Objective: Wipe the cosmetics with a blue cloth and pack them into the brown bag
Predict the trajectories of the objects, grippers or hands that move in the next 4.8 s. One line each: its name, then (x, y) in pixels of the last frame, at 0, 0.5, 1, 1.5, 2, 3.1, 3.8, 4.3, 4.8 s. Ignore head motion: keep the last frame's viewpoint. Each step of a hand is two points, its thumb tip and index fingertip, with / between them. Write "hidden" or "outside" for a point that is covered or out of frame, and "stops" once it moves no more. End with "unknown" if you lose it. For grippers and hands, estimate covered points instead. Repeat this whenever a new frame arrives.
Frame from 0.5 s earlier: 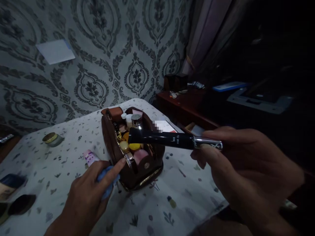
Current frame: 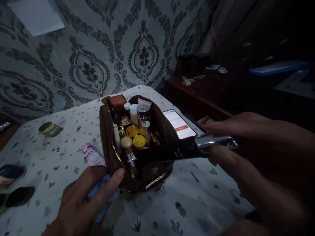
black mascara tube with silver cap: (185, 148) (172, 132) (139, 132) (123, 147) (125, 140) (120, 115) (132, 134) hidden hidden
left hand: (102, 189)/(119, 171) (112, 208)/(116, 175) (106, 189)/(119, 171) (102, 188)/(119, 174) (103, 188)/(119, 173) (101, 189)/(120, 169) (104, 189)/(119, 169) stops
right hand: (203, 146)/(196, 127) (183, 130)/(186, 109) (153, 126)/(149, 113) (118, 139)/(113, 141) (122, 135)/(116, 132) (124, 112)/(123, 106) (147, 141)/(136, 140) (133, 146)/(131, 155) (119, 131)/(111, 129)

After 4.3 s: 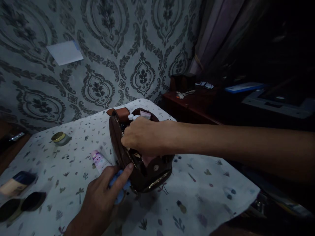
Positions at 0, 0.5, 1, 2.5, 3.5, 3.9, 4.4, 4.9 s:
blue cloth: (120, 184) (120, 184) (119, 183) (114, 175) (104, 183) (87, 162) (87, 167) (80, 188)
pink and white cream tube: (100, 162) (100, 162) (100, 162) (100, 162) (100, 162) (100, 162) (97, 173) (102, 179)
left hand: (116, 183)/(130, 164) (116, 182)/(130, 164) (117, 182)/(130, 165) (116, 174)/(113, 153) (105, 180)/(109, 168) (91, 157)/(91, 149) (92, 162)/(93, 163) (87, 168)/(87, 174)
right hand: (140, 147)/(139, 151) (129, 136)/(123, 134) (127, 136)/(121, 129) (169, 129)/(164, 120) (162, 185)/(155, 187) (149, 196)/(141, 207) (94, 195)/(91, 171) (95, 187)/(92, 163)

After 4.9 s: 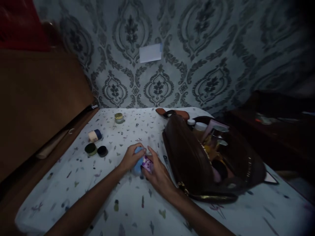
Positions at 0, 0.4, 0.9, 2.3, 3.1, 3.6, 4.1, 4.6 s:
blue cloth: (139, 161) (135, 158) (149, 166) (125, 172) (142, 153) (132, 149) (141, 156) (133, 147)
pink and white cream tube: (147, 165) (146, 161) (154, 161) (146, 167) (150, 147) (142, 158) (147, 152) (145, 155)
left hand: (147, 149)/(144, 153) (144, 145)/(142, 149) (148, 149)/(150, 144) (139, 171)/(137, 171) (142, 145)/(142, 148) (136, 143)/(133, 145) (147, 154)/(144, 154) (130, 138)/(134, 142)
right hand: (146, 167)/(148, 148) (142, 167)/(146, 148) (153, 155)/(151, 147) (155, 157)/(157, 158) (154, 158)/(155, 156) (141, 170)/(146, 165) (144, 168)/(148, 162) (149, 162)/(147, 161)

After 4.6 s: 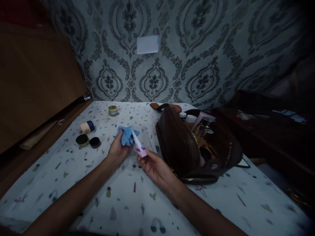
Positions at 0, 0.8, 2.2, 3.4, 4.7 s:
blue cloth: (127, 136) (141, 145) (145, 155) (124, 157) (125, 160)
pink and white cream tube: (138, 144) (144, 135) (156, 139) (141, 150) (139, 155)
left hand: (125, 127)/(128, 131) (145, 146)/(146, 147) (148, 157)/(144, 152) (132, 136)/(132, 144) (133, 136)/(131, 144)
right hand: (143, 149)/(141, 149) (146, 145)/(146, 145) (152, 142)/(147, 145) (146, 146)/(142, 148) (140, 150)/(138, 154)

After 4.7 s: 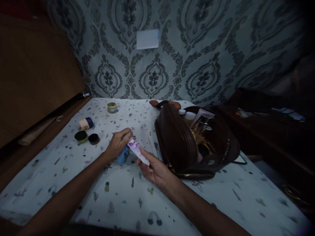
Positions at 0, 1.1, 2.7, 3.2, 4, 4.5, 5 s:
blue cloth: (123, 155) (144, 162) hidden hidden hidden hidden (160, 176)
pink and white cream tube: (138, 151) (156, 156) (205, 154) (200, 154) (205, 153) (206, 153) (197, 144)
left hand: (132, 132)/(129, 140) (150, 144)/(150, 147) (191, 199)/(213, 173) unknown
right hand: (139, 146)/(136, 150) (155, 160)/(157, 138) (217, 152)/(207, 151) (218, 159)/(216, 160) (220, 159)/(211, 144) (219, 152)/(209, 153) (206, 145)/(198, 144)

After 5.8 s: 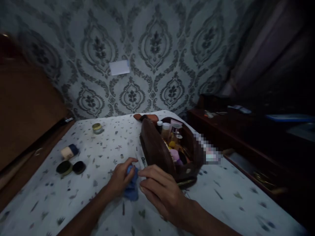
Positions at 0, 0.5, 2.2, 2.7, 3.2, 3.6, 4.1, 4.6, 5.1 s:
blue cloth: (131, 184) (114, 165) (104, 160) (98, 159) (107, 166) (114, 173) (113, 174) (114, 173) (116, 173)
small black-lidded jar: (79, 167) (79, 167) hidden (110, 163) (123, 165) (123, 163) (126, 163) (126, 165) (127, 167)
left hand: (135, 167)/(138, 164) (113, 153)/(117, 150) (101, 146)/(100, 148) (94, 144)/(96, 149) unknown
right hand: (144, 188)/(141, 192) (110, 172)/(115, 185) (115, 180)/(115, 168) (101, 174)/(105, 164) (116, 173)/(122, 163) (115, 172)/(122, 163) (118, 169)/(124, 162) (119, 172)/(125, 161) (120, 172)/(121, 163)

